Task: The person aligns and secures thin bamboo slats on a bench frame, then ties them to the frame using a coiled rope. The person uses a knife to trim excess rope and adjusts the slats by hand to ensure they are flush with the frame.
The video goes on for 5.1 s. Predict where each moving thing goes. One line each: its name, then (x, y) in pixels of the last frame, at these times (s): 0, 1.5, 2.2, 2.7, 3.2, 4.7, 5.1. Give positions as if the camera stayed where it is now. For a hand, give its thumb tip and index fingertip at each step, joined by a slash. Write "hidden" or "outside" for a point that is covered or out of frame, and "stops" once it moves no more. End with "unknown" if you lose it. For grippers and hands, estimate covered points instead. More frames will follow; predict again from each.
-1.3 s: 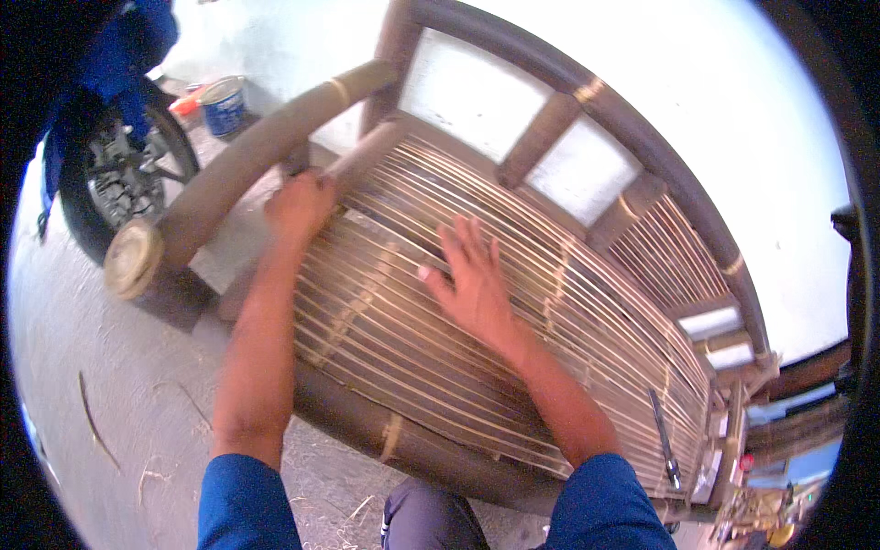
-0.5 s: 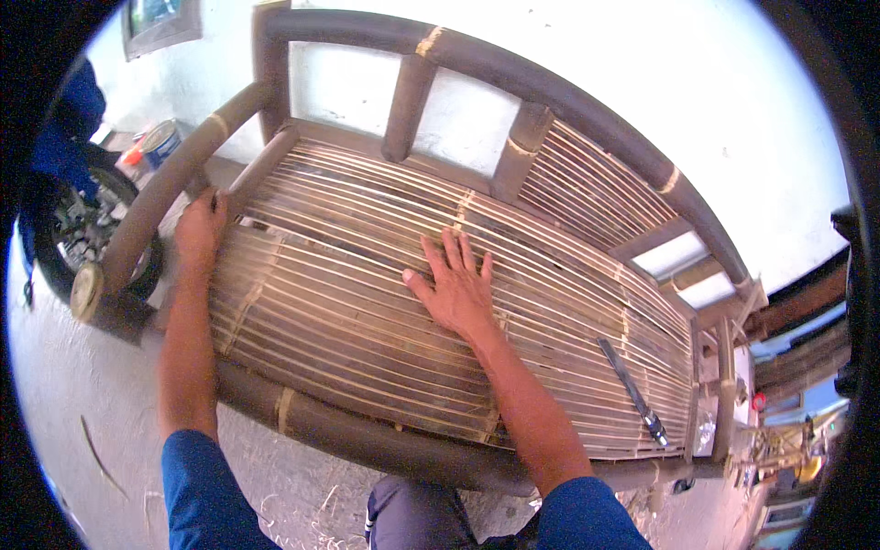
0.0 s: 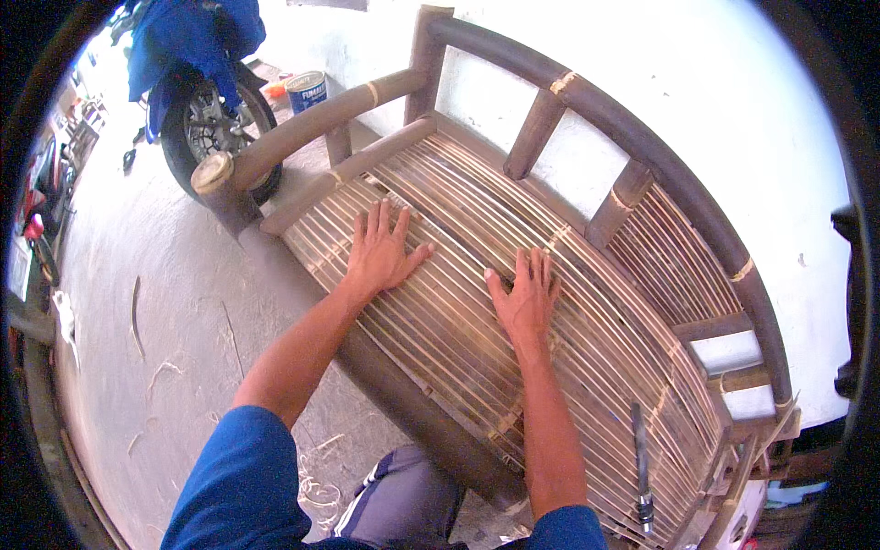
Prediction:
thin bamboo slat: (474, 265) (486, 266) (498, 266) (500, 268) (508, 278) (504, 276) (491, 273)
left hand: (428, 249)/(403, 209) (413, 218)/(379, 193) (413, 220)/(376, 194) (419, 223)/(376, 193) (431, 223)/(393, 184) (443, 242)/(412, 188) (417, 230)/(370, 188)
right hand: (492, 273)/(522, 251) (495, 286)/(521, 285) (501, 277)/(520, 289) (507, 274)/(523, 295) (521, 264)/(529, 285) (514, 269)/(528, 274) (488, 288)/(508, 286)

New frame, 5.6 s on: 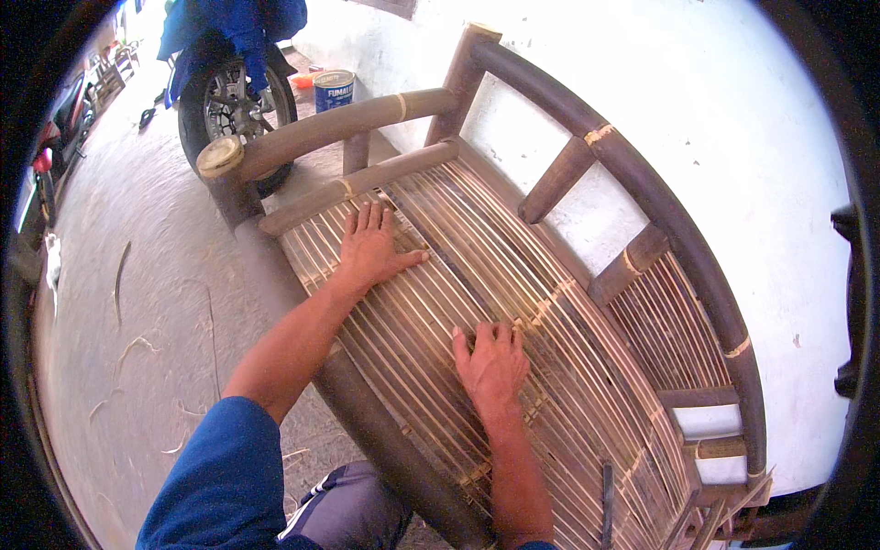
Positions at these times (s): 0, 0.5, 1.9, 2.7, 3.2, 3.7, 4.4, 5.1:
long knife with black handle: (606, 509) (606, 509) (606, 509) (606, 509) (606, 509) (606, 509) (625, 518) (621, 525)
left hand: (423, 258)/(383, 208) (432, 267)/(389, 212) (449, 286)/(421, 232) (450, 280)/(427, 221) (435, 275)/(421, 226) (416, 274)/(417, 241) (391, 376)/(396, 319) (389, 398)/(400, 349)
right hand: (463, 332)/(486, 330) (476, 322)/(493, 323) (488, 319)/(507, 331) (488, 314)/(505, 326) (489, 336)/(501, 336) (585, 549)/(610, 548) outside outside

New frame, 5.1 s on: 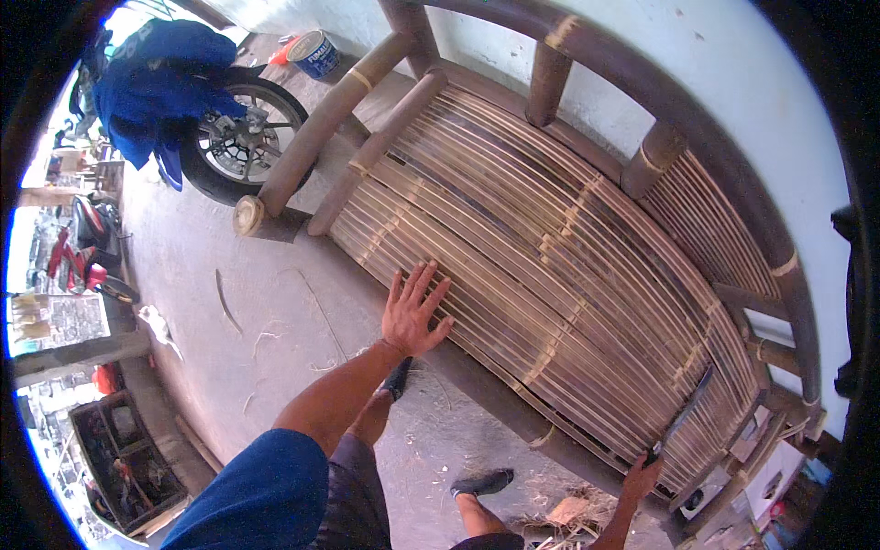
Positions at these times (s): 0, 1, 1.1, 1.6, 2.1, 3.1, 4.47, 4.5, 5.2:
long knife with black handle: (682, 414) (384, 206) (383, 208) (375, 202) (356, 191) (350, 257) (351, 231) (350, 230) (508, 159)
left hand: (451, 319)/(448, 279) (284, 197)/(280, 206) (284, 198)/(280, 207) (283, 204)/(280, 210) (281, 207)/(277, 212) (277, 204)/(276, 212) (280, 204)/(278, 211) (280, 204)/(278, 211) (271, 200)/(270, 201)
right hand: (645, 453)/(659, 456) (414, 270)/(451, 278) (417, 271)/(452, 281) (396, 254)/(411, 269) (368, 242)/(378, 257) (370, 332)/(390, 346) (361, 285)/(374, 303) (362, 287)/(375, 306) (533, 215)/(552, 197)

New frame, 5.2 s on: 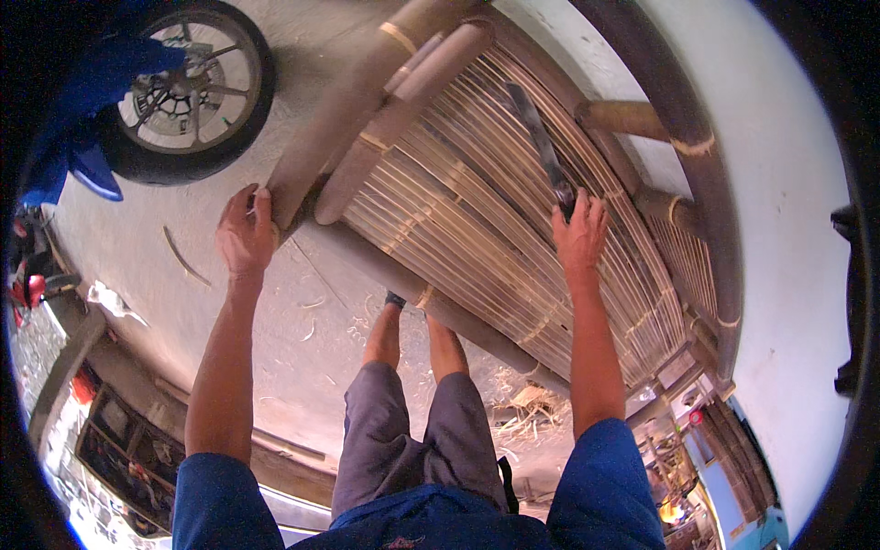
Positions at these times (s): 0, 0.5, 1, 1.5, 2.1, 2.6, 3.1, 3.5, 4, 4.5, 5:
long knife with black handle: (543, 148) (545, 157) (545, 157) (545, 157) (545, 157) (545, 145) (403, 300) (393, 284) (400, 276) (508, 192) (532, 157)
left hand: (262, 192)/(254, 187) (423, 227)/(409, 184) (450, 219)/(425, 175) (428, 222)/(400, 182) (439, 224)/(417, 179) (396, 212)/(389, 175) (290, 176)/(276, 175) (293, 178)/(281, 180) (295, 181)/(283, 181) (288, 183)/(276, 180) (278, 176)/(262, 168)
right hand: (554, 208)/(575, 194) (484, 249)/(498, 238) (500, 252)/(508, 243) (516, 235)/(528, 224) (504, 258)/(513, 251) (552, 198)/(570, 181) (448, 348)/(466, 342) (429, 333)/(447, 328) (419, 320)/(437, 322) (506, 256)/(523, 257) (481, 275)/(501, 255)

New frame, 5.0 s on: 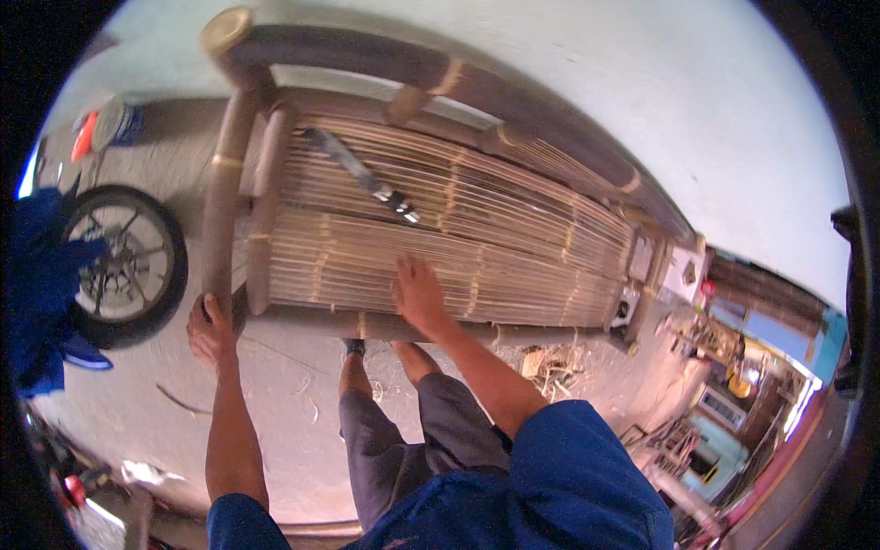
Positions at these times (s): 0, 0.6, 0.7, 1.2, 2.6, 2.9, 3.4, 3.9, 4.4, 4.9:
left hand: (210, 297)/(198, 297) (297, 398)/(295, 378) (315, 407)/(310, 395) (391, 415)/(373, 403) (531, 362)/(510, 353) (498, 329)/(485, 322) (603, 359)/(588, 358) (574, 355)/(563, 347) (625, 303)/(621, 289) (638, 283)/(636, 275)
right hand: (395, 286)/(402, 262) (451, 403)/(450, 401) (443, 397)/(441, 395) (473, 443)/(476, 441) (469, 445)/(461, 441) (483, 438)/(474, 437) (560, 437)/(551, 433) (554, 438)/(545, 436) (584, 402)/(576, 401) (593, 302)/(586, 305)

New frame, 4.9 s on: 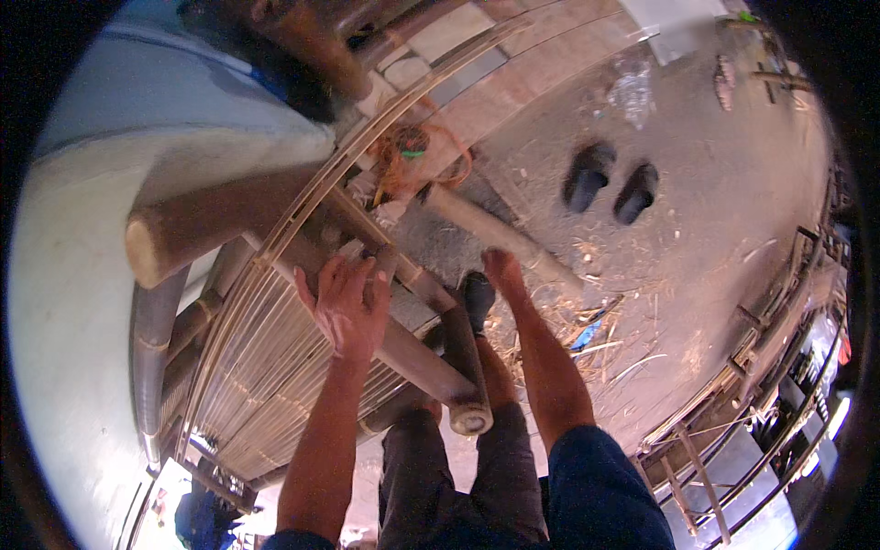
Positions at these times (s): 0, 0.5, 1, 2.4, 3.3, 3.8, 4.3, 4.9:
bundle of orange rope: (417, 155) (409, 146) (433, 116) hidden outside outside hidden hidden
left hand: (381, 275)/(368, 261) (378, 305)/(373, 288) (377, 290)/(370, 273) outside unknown
right hand: (482, 253)/(487, 258) (457, 166)/(461, 176) (516, 213)/(507, 226) outside outside (696, 450)/(670, 455) (757, 380)/(731, 385) outside

